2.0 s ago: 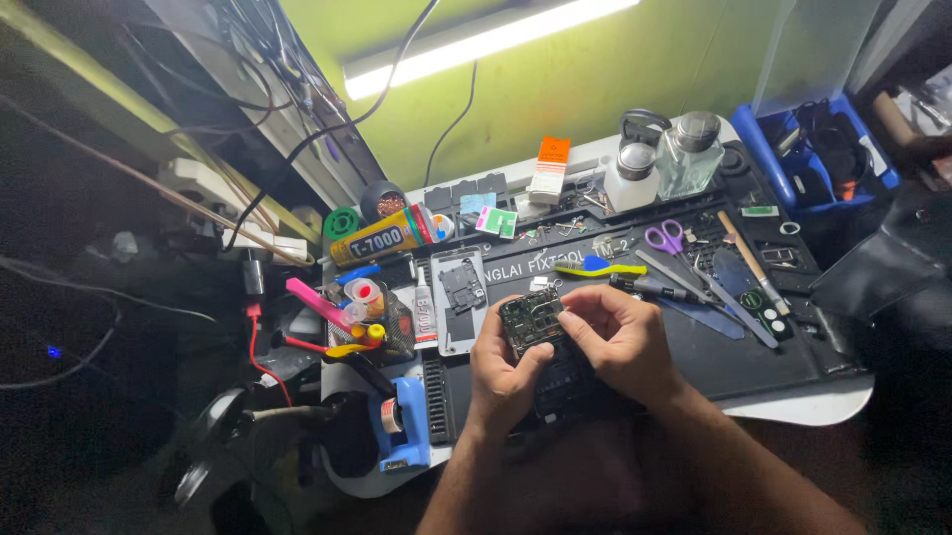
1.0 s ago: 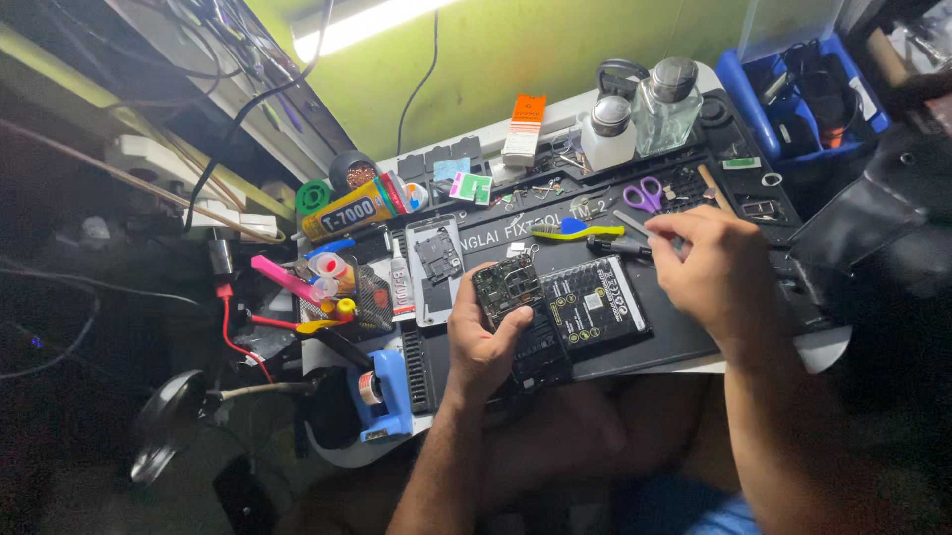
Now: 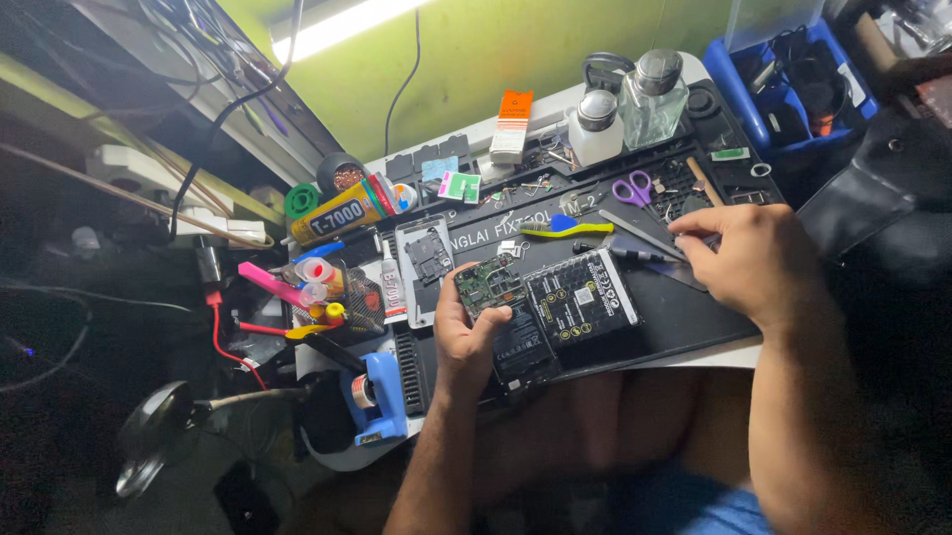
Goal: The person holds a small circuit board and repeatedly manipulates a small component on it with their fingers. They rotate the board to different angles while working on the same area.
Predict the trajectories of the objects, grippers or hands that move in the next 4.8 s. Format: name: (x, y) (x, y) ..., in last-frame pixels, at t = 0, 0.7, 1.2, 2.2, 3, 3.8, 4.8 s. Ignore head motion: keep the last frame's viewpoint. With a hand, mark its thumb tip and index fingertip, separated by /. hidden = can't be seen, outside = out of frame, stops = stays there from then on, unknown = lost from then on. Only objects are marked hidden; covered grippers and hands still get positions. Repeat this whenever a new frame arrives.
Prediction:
small green circuit board: (489, 285) (491, 284) (489, 283) (484, 288) (491, 289) (491, 282) (514, 283)
opened black phone chassis: (509, 325) (511, 323) (510, 324) (508, 326) (510, 325) (513, 321) (528, 324)
metal tweezers: hidden (677, 189) (535, 282) (536, 278) (536, 295) (545, 284) hidden
left hand: (503, 310)/(487, 272) (510, 307)/(489, 267) (503, 292)/(486, 258) (515, 306)/(479, 267) (520, 310)/(486, 265) (512, 309)/(481, 257) (530, 322)/(508, 258)
right hand: (684, 240)/(675, 227) (682, 199)/(674, 185) (543, 287)/(531, 271) (540, 280)/(532, 280) (543, 298)/(535, 297) (538, 298)/(531, 283) (530, 307)/(528, 298)

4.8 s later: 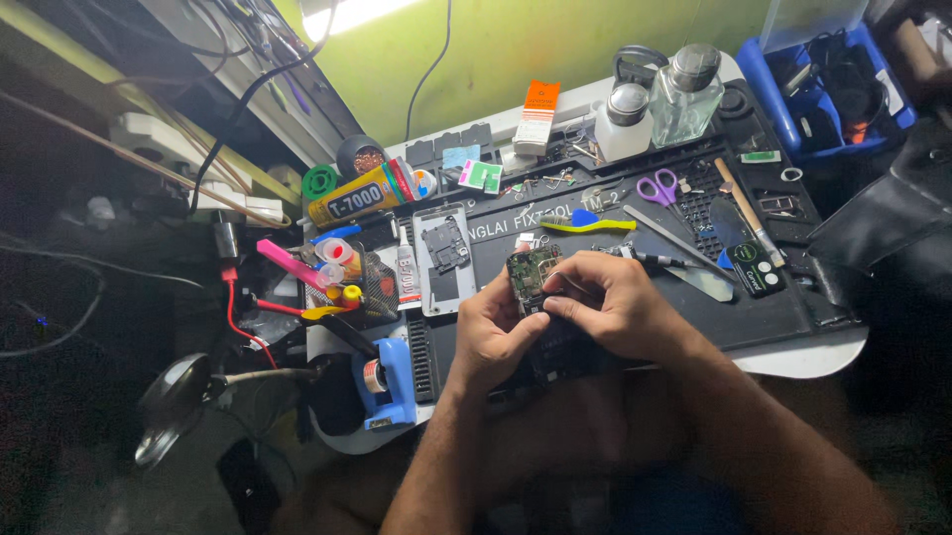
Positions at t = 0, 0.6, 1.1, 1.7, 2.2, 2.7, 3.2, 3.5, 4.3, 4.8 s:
metal tweezers: hidden hidden hidden hidden (585, 272) (582, 272) (578, 274) (581, 275) (605, 256) (595, 266)
right hand: (549, 301)/(548, 291) (543, 299)/(539, 294) (540, 298)/(541, 292) (544, 297)/(544, 290) (548, 302)/(557, 282) (546, 296)/(551, 281) (549, 301)/(552, 288) (550, 303)/(555, 289) (577, 256)/(573, 236) (567, 289)/(559, 261)

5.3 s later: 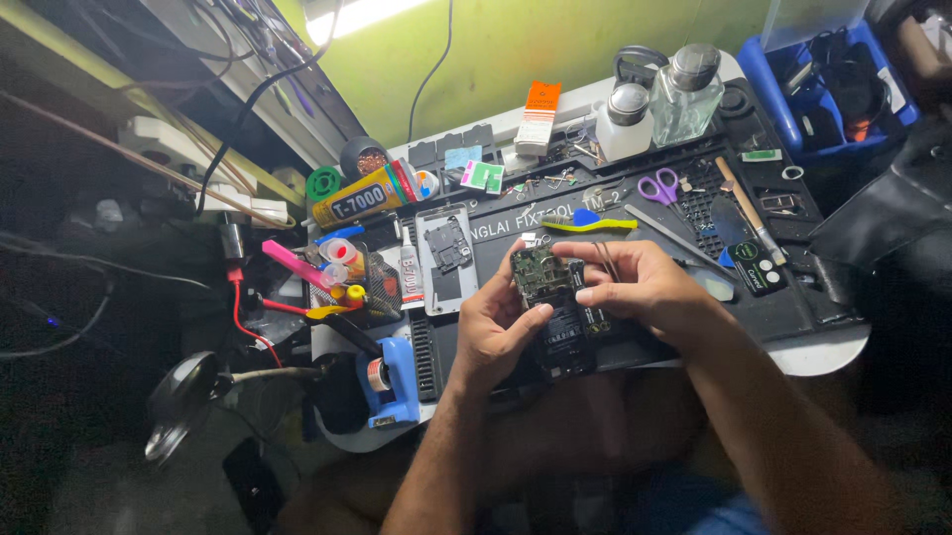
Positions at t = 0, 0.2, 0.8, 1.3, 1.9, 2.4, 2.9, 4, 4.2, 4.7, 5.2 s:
small green circuit board: (543, 275) (543, 275) (545, 276) (547, 275) (550, 276) (552, 277) (552, 278) (564, 285) (564, 285) (568, 286) (573, 292)
metal tweezers: (607, 262) (608, 260) (611, 247) (602, 277) (598, 277) (605, 271) (602, 269) (621, 278) (622, 278) hidden hidden
left hand: (550, 307)/(524, 242) (549, 307)/(523, 242) (549, 309)/(524, 244) (544, 301)/(526, 244) (542, 304)/(526, 249) (544, 306)/(527, 251) (547, 308)/(532, 255) (556, 313)/(546, 266) (556, 313)/(546, 266) (557, 315)/(549, 265) (560, 317)/(555, 268)
right hand: (577, 298)/(558, 250) (585, 298)/(557, 252) (603, 281)/(554, 253) (570, 310)/(541, 271) (584, 316)/(538, 269) (612, 292)/(536, 269) (607, 287)/(538, 260) (575, 263)/(566, 254) (575, 263)/(569, 254) (578, 265)/(570, 257) (582, 269)/(571, 261)

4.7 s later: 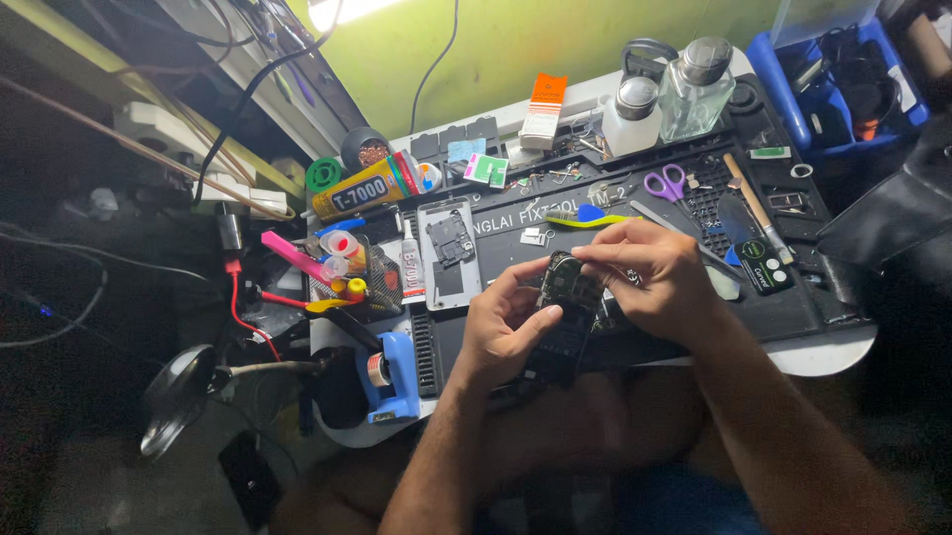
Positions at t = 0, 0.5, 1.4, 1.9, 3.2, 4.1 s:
right hand: (582, 261)/(574, 253) (586, 266)/(575, 258) (582, 273)/(578, 260) (586, 280)/(582, 263) (582, 288)/(579, 258) (584, 273)/(582, 254)

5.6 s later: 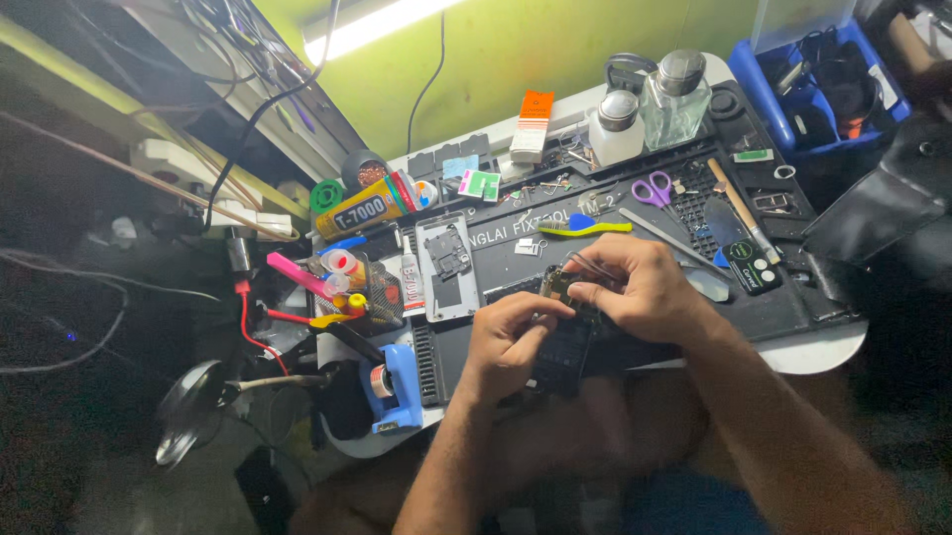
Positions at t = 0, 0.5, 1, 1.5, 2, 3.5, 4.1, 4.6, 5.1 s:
small green circuit board: (570, 291) (567, 290) (569, 290) (569, 288) (564, 286) (594, 232) (584, 247) (577, 245) (564, 282)
opened black phone chassis: (564, 336) (564, 335) (563, 337) (560, 332) (557, 329) (545, 304) (508, 284) (515, 277) (505, 265)
metal tweezers: (595, 267) (597, 263) (603, 259) (628, 243) (617, 255) (640, 221) (624, 237) (621, 239) (610, 260)
left hand: (550, 319)/(572, 313) (550, 320)/(572, 313) (550, 320)/(573, 313) (547, 317)/(567, 310) (543, 312)/(562, 305) (530, 298)/(533, 274) (496, 287)/(480, 260) (507, 275)/(496, 263) (568, 319)/(521, 250)
right hand: (570, 287)/(567, 273) (571, 287)/(571, 270) (572, 280)/(571, 266) (602, 270)/(593, 255) (596, 278)/(587, 258) (609, 223)/(609, 227) (592, 239)/(593, 244) (588, 244)/(589, 245) (586, 281)/(575, 249)

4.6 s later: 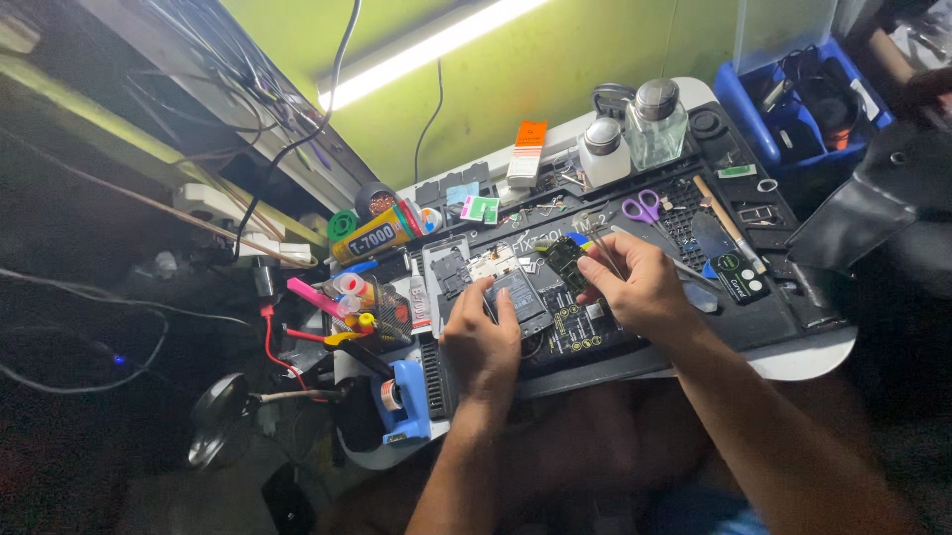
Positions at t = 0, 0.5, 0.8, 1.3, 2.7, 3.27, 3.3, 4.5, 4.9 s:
small green circuit board: (567, 263) (553, 297) (543, 322) (524, 317) (539, 331) (539, 346) (539, 346) (530, 325) (534, 323)
metal tweezers: (607, 256) (594, 275) (582, 279) (566, 279) hidden hidden hidden hidden hidden
left hand: (502, 292)/(492, 282) (553, 331)/(509, 269) (560, 346)/(533, 293) (549, 338)/(512, 299) (513, 319)/(513, 293) (534, 329)/(521, 296) (536, 329)/(522, 296) (532, 328)/(525, 316) (533, 328)/(524, 319)
right hand: (576, 261)/(578, 262) (572, 296)/(562, 266) (563, 299)/(552, 273) (569, 277)/(565, 274) (545, 337)/(526, 293) (540, 330)/(525, 312) (540, 326)/(526, 313) (543, 328)/(537, 314) (544, 326)/(537, 311)

